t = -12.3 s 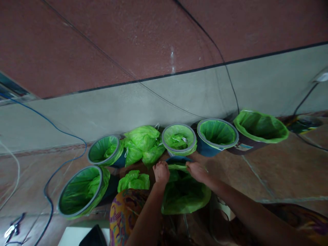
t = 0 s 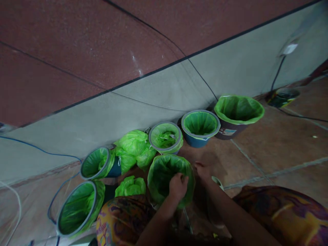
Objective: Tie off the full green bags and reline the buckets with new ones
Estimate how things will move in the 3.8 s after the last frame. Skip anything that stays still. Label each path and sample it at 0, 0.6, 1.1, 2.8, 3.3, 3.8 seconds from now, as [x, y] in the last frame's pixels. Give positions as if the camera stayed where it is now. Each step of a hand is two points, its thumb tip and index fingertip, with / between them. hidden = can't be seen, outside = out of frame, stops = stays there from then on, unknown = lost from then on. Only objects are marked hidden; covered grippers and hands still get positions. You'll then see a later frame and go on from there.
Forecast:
grey plastic bucket rim ring: [165, 136] [165, 136] [165, 136] [165, 138] [156, 145] [172, 171]
left hand: [187, 177]/[184, 178] [180, 173]/[182, 174] unknown
right hand: [195, 163]/[192, 163] [186, 169]/[185, 163] [185, 162]/[183, 163] [176, 148]/[173, 148] [176, 160]/[170, 162] [190, 164]/[189, 154]

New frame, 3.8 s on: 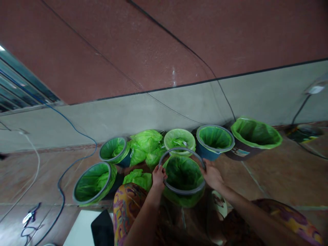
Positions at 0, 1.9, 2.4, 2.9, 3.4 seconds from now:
grey plastic bucket rim ring: [182, 171] [183, 179] [183, 180] [184, 178] [182, 179]
left hand: [161, 164]/[163, 166] [165, 178]/[163, 174] [163, 179]/[163, 176] [167, 177]/[165, 174] [163, 177]/[162, 177]
right hand: [202, 168]/[202, 160] [198, 171]/[198, 161] [197, 168]/[195, 163] [201, 166]/[199, 165] [199, 169]/[197, 168]

